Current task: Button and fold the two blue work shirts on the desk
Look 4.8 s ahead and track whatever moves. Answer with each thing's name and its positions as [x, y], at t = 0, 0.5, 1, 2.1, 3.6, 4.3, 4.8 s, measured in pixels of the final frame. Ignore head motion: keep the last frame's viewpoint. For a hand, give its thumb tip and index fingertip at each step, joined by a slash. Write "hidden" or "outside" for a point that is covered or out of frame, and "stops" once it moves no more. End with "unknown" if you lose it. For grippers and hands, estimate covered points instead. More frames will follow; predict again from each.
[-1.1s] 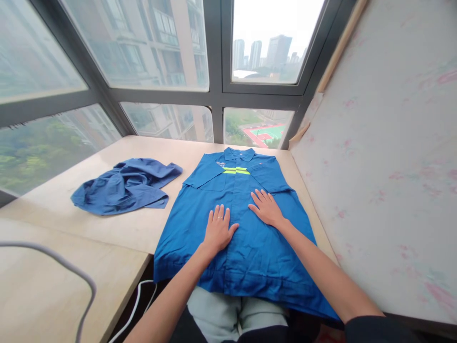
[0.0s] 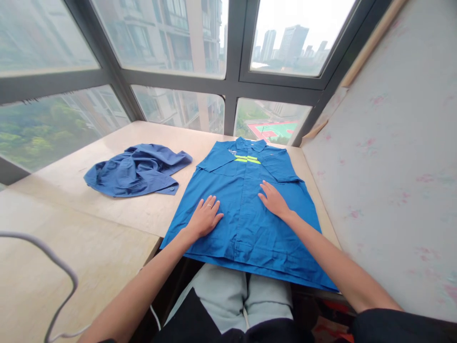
left hand: [223, 216]/[221, 203] [221, 256]/[228, 244] [222, 258]/[224, 261] [216, 267]/[228, 260] [197, 244]/[207, 244] [188, 218]/[193, 215] [178, 192]/[184, 192]
right hand: [258, 194]/[257, 185] [255, 266]/[249, 248] [269, 268]/[263, 265] [277, 287]/[270, 268] [311, 261]/[293, 247] [326, 227]/[321, 230] [344, 214]/[331, 212]

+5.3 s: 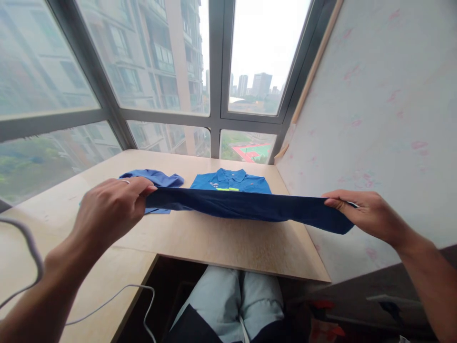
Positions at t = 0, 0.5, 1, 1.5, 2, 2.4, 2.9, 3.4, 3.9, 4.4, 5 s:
bright blue work shirt with yellow reflective stripes: [232, 198] [236, 210] [232, 215] [230, 211] [230, 202] [231, 204] [236, 215] stops
left hand: [149, 187]/[150, 190] [182, 167]/[182, 171] [199, 179]/[196, 184] [201, 178]/[200, 182] [199, 172]/[198, 176] [202, 175]/[200, 178] [231, 185]/[228, 180] [219, 184]/[216, 178] [200, 189]/[200, 182] [199, 198]/[199, 190] [213, 202]/[211, 193]
right hand: [325, 202]/[319, 203] [282, 174]/[286, 180] [262, 185]/[264, 189] [257, 183]/[260, 188] [256, 176]/[259, 180] [257, 178]/[258, 182] [237, 182]/[236, 177] [245, 185]/[246, 179] [256, 188]/[257, 183] [262, 198]/[263, 191] [262, 199]/[261, 195]

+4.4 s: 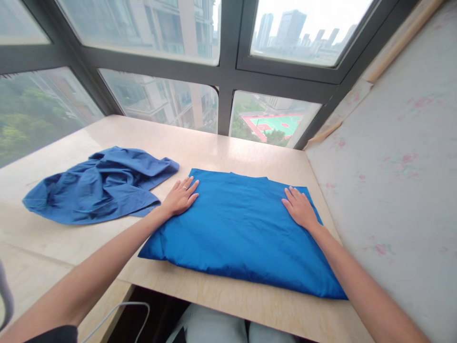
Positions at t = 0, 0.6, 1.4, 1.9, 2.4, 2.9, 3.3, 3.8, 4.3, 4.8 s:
bright blue work shirt with yellow reflective stripes: [243, 225] [243, 225] [243, 225] [243, 225] [243, 225] [243, 225] [258, 238] [263, 240] [252, 253] [215, 243]
left hand: [197, 194]/[198, 182] [216, 206]/[213, 192] [185, 243]/[180, 224] [169, 252]/[163, 234] [132, 286]/[126, 274] [147, 269]/[153, 262] [163, 239]/[164, 230] [229, 288]/[244, 260] [177, 295]/[185, 270] [220, 332]/[242, 301]
right hand: [283, 200]/[284, 189] [284, 204]/[283, 196] [294, 250]/[287, 235] [302, 262]/[296, 247] [296, 266]/[288, 254] [235, 263]/[227, 247] [191, 248]/[195, 211] [206, 189]/[217, 181] [207, 193]/[211, 193] [208, 172]/[211, 167]

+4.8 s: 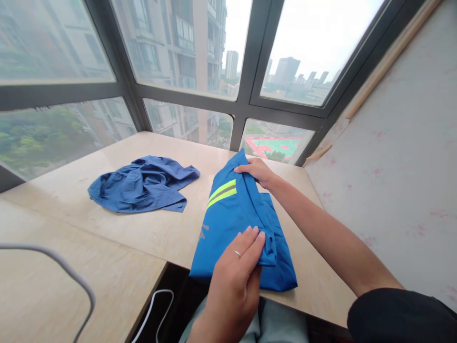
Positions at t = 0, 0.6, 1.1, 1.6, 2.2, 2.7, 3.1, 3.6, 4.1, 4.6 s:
bright blue work shirt with yellow reflective stripes: [239, 224] [251, 231] [253, 230] [250, 232] [252, 231] [249, 233] [248, 231] [249, 234] [250, 234] [250, 238]
left hand: [254, 260]/[269, 236] [279, 278]/[288, 260] [282, 280]/[291, 264] [260, 291]/[277, 273] [214, 270]/[222, 243] [209, 276]/[220, 255] [211, 276]/[217, 261] [213, 281]/[210, 265] [227, 251]/[228, 254] [227, 252]/[229, 251]
right hand: [235, 172]/[236, 169] [265, 202]/[264, 200] [270, 201]/[267, 198] [269, 202]/[270, 193] [256, 248]/[256, 230] [261, 249]/[258, 232] [261, 250]/[258, 233] [261, 251]/[259, 235] [262, 248]/[259, 235] [241, 200]/[244, 191]

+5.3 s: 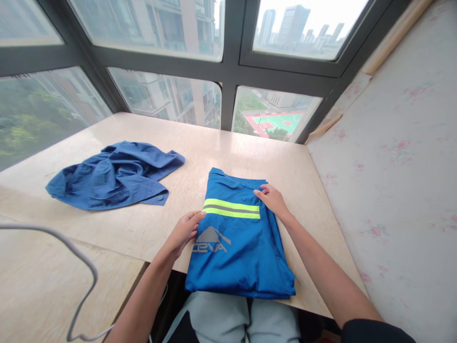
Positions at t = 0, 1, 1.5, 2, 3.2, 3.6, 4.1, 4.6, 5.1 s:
left hand: [207, 212]/[207, 213] [221, 180]/[217, 189] [227, 179]/[221, 182] unknown
right hand: [255, 190]/[258, 188] [262, 195]/[262, 190] [265, 197]/[264, 189] [264, 198]/[262, 190] [267, 193]/[267, 192] [267, 194]/[267, 193] [269, 197]/[268, 194] [249, 223]/[253, 202] [252, 234]/[252, 215]

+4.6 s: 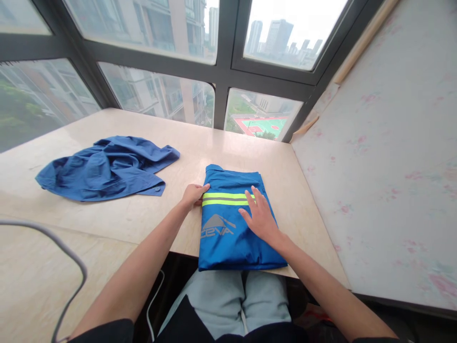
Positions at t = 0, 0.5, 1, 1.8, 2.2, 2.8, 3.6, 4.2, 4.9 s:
bright blue work shirt with yellow reflective stripes: [236, 215] [236, 216] [240, 214] [240, 216] [246, 218] [288, 208] [290, 209] stops
left hand: [215, 185]/[207, 192] [211, 186]/[207, 192] [222, 241]/[213, 216] [217, 257]/[221, 231] [225, 269]/[229, 234] [273, 232]/[272, 216] [279, 199]/[271, 183] [280, 195]/[274, 184] [265, 244]/[266, 228]
right hand: [242, 209]/[246, 191] [245, 219]/[245, 204] [240, 222]/[242, 205] [239, 274]/[234, 243] [247, 274]/[241, 243] [291, 235]/[291, 217] [274, 223]/[280, 204] [294, 233]/[300, 215] [310, 223]/[315, 209]

